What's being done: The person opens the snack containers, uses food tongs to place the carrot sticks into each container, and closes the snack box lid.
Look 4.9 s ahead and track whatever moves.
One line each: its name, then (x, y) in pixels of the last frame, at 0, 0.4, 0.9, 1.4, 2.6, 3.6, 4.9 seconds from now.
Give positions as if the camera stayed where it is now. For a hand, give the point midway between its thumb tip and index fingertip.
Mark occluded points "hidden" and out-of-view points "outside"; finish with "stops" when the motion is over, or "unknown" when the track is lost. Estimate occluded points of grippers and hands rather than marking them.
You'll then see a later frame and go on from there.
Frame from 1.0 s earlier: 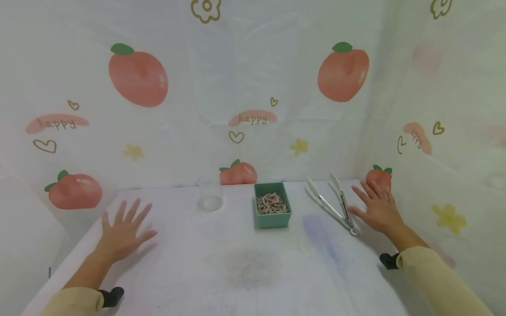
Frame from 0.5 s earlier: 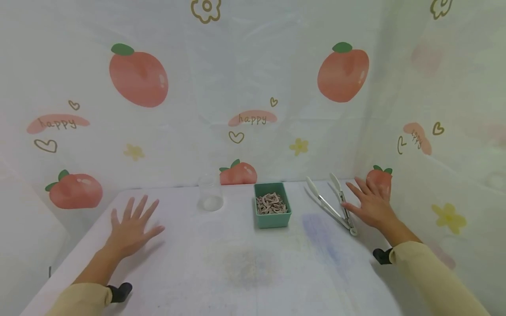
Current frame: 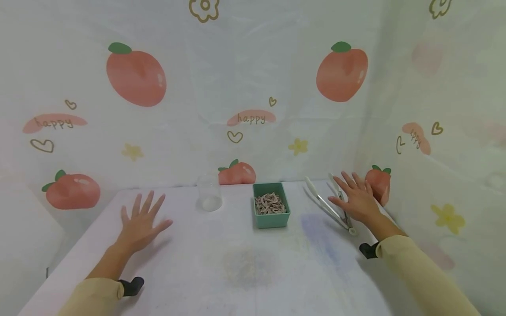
left hand: (163, 209) (168, 201) (174, 194) (181, 186) (198, 178) (203, 182) (213, 183)
right hand: (332, 189) (321, 185) (310, 180) (301, 185) unknown

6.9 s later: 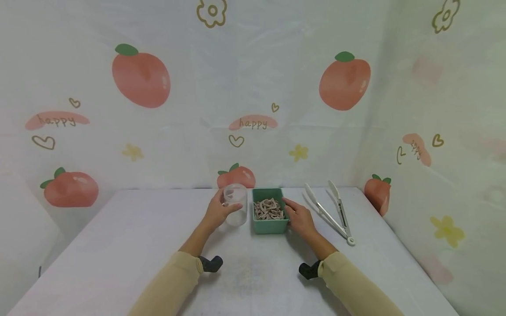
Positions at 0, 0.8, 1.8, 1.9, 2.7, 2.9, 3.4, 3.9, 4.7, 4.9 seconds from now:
right hand: (282, 204) (281, 203) (267, 183) (265, 182) (240, 185) (232, 191) (229, 197) stops

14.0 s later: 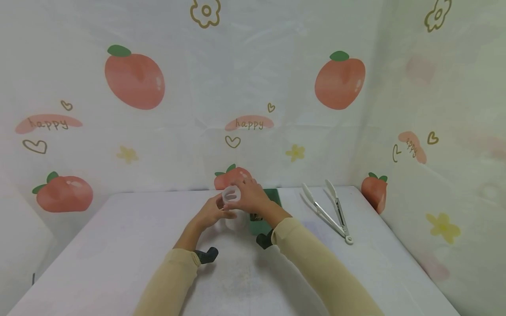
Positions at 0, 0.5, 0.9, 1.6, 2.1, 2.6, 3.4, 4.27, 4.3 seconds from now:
clear round jar lid: (232, 194) (234, 193) (238, 186) (254, 181) (271, 178) (286, 180) (290, 194) (293, 206) (293, 206)
right hand: (225, 195) (226, 194) (231, 189) (247, 182) (262, 176) (277, 178) (285, 193) (288, 204) (288, 204)

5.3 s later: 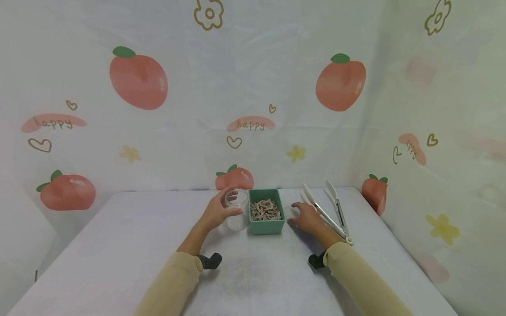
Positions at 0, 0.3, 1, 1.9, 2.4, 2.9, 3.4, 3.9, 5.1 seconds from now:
white and steel food tongs: (331, 213) (331, 213) (331, 213) (331, 213) (331, 213) (331, 213) (330, 213) (334, 213) (333, 196)
right hand: (290, 214) (290, 214) (303, 202) (326, 207) (332, 214) (334, 220) (338, 222) (345, 223) (346, 198)

